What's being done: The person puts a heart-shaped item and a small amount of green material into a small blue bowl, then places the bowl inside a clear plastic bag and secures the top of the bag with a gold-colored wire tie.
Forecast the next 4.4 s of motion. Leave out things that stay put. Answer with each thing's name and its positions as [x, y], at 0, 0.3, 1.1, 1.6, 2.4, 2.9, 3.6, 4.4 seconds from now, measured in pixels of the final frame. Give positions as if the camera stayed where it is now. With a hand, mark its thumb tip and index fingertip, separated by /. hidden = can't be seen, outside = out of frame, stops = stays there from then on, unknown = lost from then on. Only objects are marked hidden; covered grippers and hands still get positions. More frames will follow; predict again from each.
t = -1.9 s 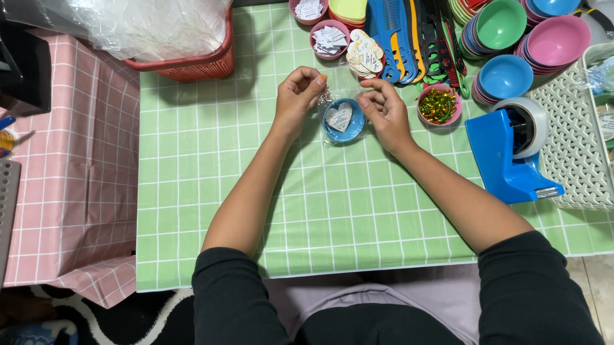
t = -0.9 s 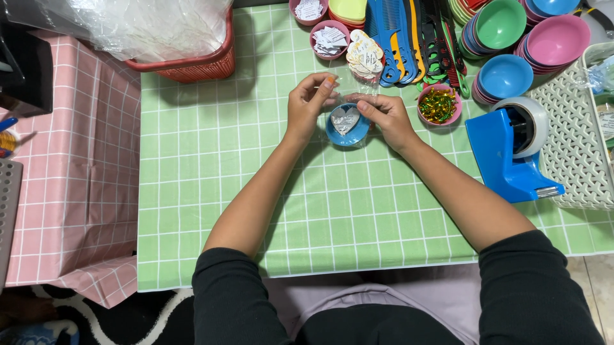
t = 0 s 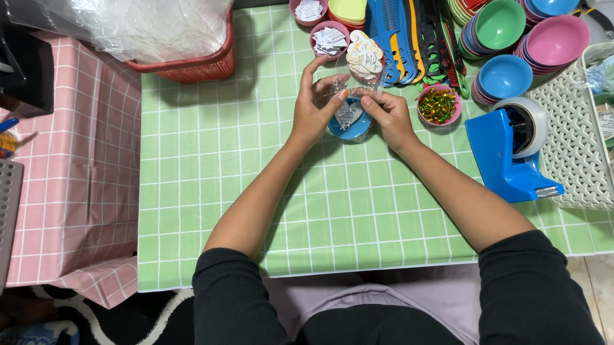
small blue bowl with heart tag in clear bag: [349, 118] [350, 118] [351, 114] [355, 117] [349, 123] [351, 133] [349, 143] [345, 125]
left hand: [347, 93]/[327, 59] [342, 90]/[321, 60] [333, 82]/[330, 89] [339, 88]/[322, 65] [354, 97]/[352, 91] [360, 107]/[359, 102] [364, 120]/[364, 116] [351, 99]/[350, 94]
right hand: [363, 100]/[356, 93] [365, 97]/[356, 91] [367, 90]/[362, 109] [368, 89]/[355, 102] [364, 97]/[353, 88] [379, 86]/[363, 98] [381, 91]/[381, 119] [369, 99]/[352, 97]

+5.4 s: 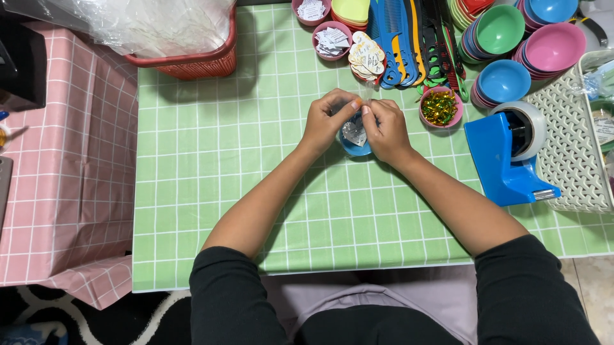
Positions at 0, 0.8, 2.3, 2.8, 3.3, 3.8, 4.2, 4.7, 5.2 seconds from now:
small blue bowl with heart tag in clear bag: [356, 135] [352, 148] [359, 142] [362, 140] [365, 141] [367, 143] [363, 146] stops
left hand: [361, 104]/[362, 99] [351, 94]/[348, 97] [361, 104]/[366, 97] [359, 112]/[358, 105] [360, 112]/[362, 107] [364, 111]/[366, 106] [360, 108]/[358, 104] [358, 107]/[355, 107] [353, 105]/[349, 105]
right hand: [367, 108]/[364, 120] [353, 122]/[356, 132] [360, 117]/[361, 123] [366, 111]/[364, 120] [366, 109]/[366, 122] [364, 116]/[363, 123] [360, 116]/[367, 129] [357, 119]/[368, 131] [357, 121]/[366, 133]

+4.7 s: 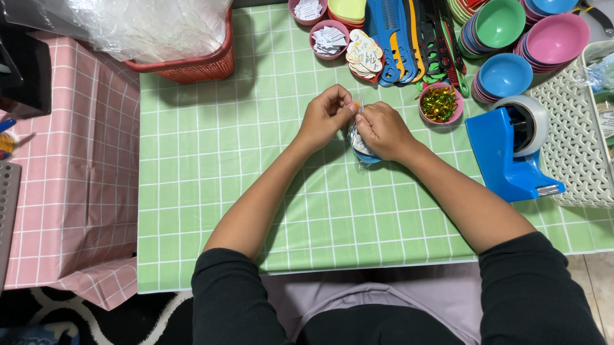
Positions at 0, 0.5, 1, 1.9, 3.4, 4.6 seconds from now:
left hand: [356, 106]/[353, 106] [350, 103]/[346, 104] [354, 104]/[350, 92] [365, 131]/[373, 130] [370, 126]/[378, 123] [368, 127]/[378, 124]
right hand: [356, 117]/[367, 129] [355, 120]/[365, 131] [352, 122]/[363, 132] [356, 113]/[343, 113] [448, 100]/[442, 99] [456, 104]/[447, 99]

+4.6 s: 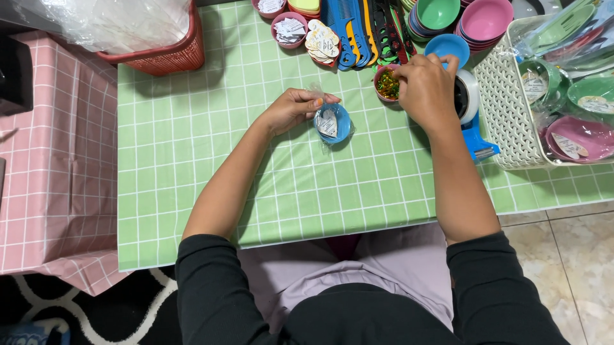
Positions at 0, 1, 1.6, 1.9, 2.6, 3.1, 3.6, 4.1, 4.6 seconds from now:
small blue bowl with heart tag in clear bag: [332, 123] [331, 123] [330, 118] [337, 122] [339, 119] [336, 120] [337, 136] [332, 135] [338, 125]
gold wire twist tie: hidden hidden [366, 75] [342, 92] [334, 96] [331, 99] [332, 120] [334, 113] [334, 106]
left hand: [323, 105]/[333, 102] [323, 106]/[333, 101] [322, 98]/[334, 95] [331, 98]/[339, 94] [335, 97]/[334, 89] [332, 99]/[331, 91] [336, 119]/[334, 94] [335, 112]/[330, 93] [335, 108]/[334, 100]
right hand: [402, 81]/[394, 76] [393, 82]/[388, 76] [369, 75]/[370, 74] [347, 91]/[351, 91] [338, 102]/[338, 97] [336, 97]/[333, 100] [330, 125]/[337, 97] [331, 121]/[338, 113] [335, 107]/[339, 106]

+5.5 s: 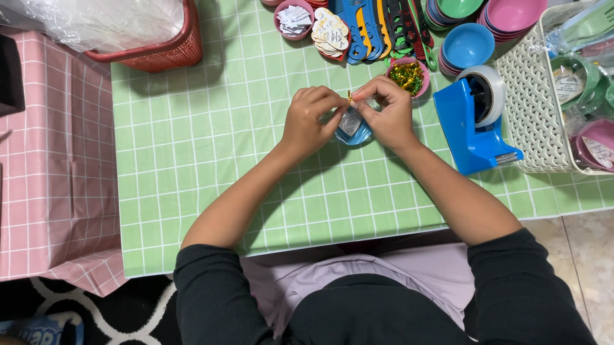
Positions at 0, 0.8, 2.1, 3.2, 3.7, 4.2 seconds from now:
small blue bowl with heart tag in clear bag: [353, 126] [353, 128] [346, 125] [345, 137] [343, 130] [345, 131]
gold wire twist tie: [349, 99] [348, 98] [346, 103] [347, 112] [345, 105] [349, 106]
left hand: [345, 106]/[348, 105] [341, 96]/[342, 82] [344, 100]/[347, 94] [349, 111]/[343, 111] [338, 99]/[340, 100] [347, 104]/[344, 100]
right hand: [349, 101]/[354, 99] [349, 103]/[352, 93] [348, 99]/[357, 93] [353, 89]/[355, 91] stops

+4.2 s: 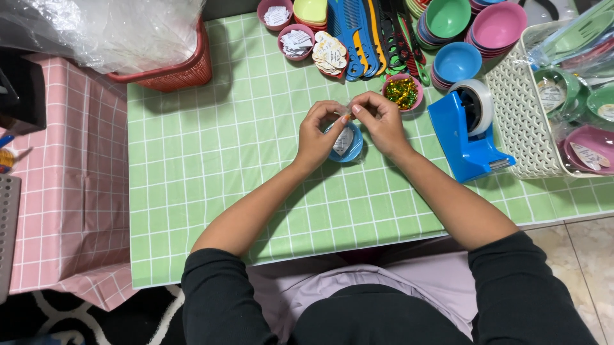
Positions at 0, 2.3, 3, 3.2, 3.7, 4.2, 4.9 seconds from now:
small blue bowl with heart tag in clear bag: [344, 141] [605, 92] [605, 92] [605, 92] hidden hidden hidden
empty clear plastic bag: hidden hidden hidden hidden hidden [136, 52] [168, 87]
left hand: [346, 116]/[343, 113] [330, 120]/[330, 112] [293, 96]/[283, 79] [286, 93]/[270, 77] [124, 76]/[85, 69] [119, 73]/[121, 77] [141, 80]/[137, 86]
right hand: [353, 106]/[348, 106] [599, 67]/outside [325, 129]/[324, 105] stops

